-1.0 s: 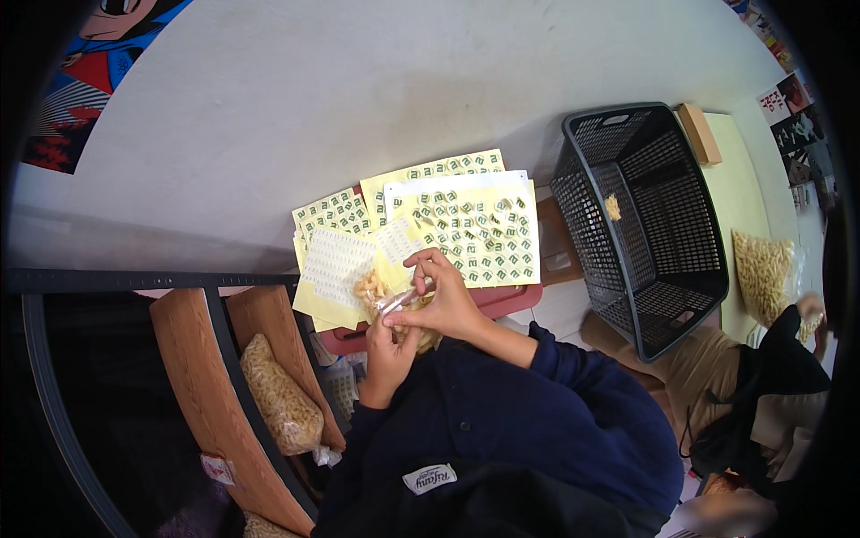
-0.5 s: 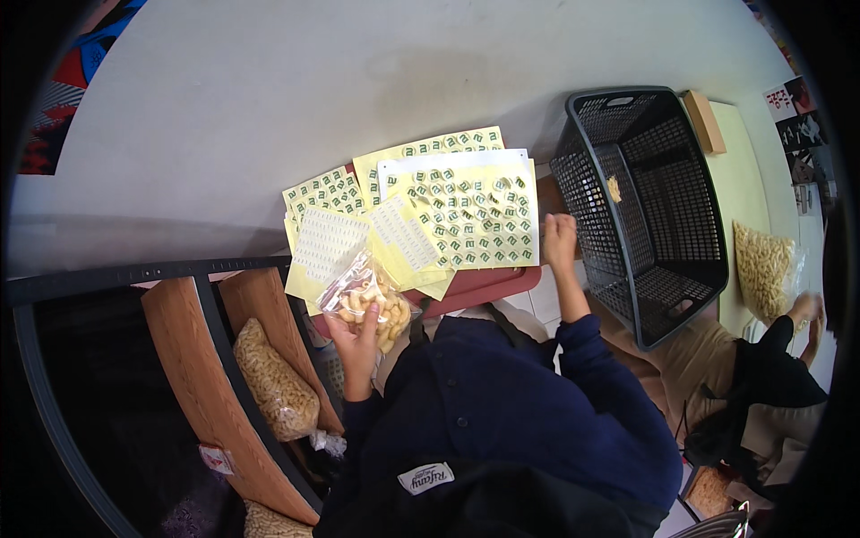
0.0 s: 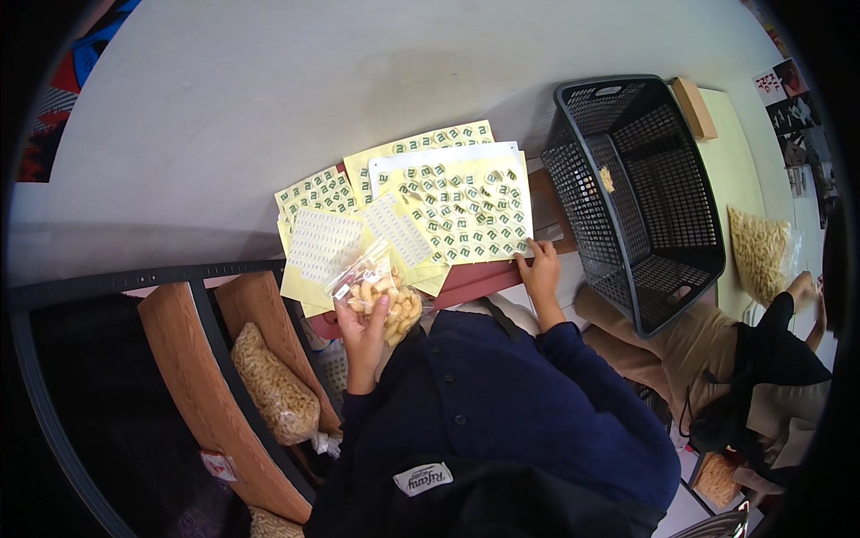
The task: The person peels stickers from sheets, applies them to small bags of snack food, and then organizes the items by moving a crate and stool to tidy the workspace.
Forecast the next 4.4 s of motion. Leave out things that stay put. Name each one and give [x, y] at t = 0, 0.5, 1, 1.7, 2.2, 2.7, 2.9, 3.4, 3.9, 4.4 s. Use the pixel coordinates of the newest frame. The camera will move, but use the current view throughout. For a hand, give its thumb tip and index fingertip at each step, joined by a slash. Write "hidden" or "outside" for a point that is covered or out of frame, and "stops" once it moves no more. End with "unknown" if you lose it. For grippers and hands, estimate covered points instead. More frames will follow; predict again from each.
small clear bag of macaroni snacks: [382, 296] [377, 296] [373, 296] [372, 297] [370, 298] [375, 245] [375, 239] [372, 244] stops
round sticker with green logo: [521, 246] [521, 246] [522, 248] [522, 247] [520, 250] [435, 220] [410, 235] [385, 256] stops
right hand: [519, 256]/[531, 241] [520, 253]/[526, 243] [520, 252]/[528, 241] [524, 248]/[526, 244] [522, 249]/[527, 247] [449, 222]/[456, 209] [428, 235]/[443, 209] [405, 255]/[418, 233] stops

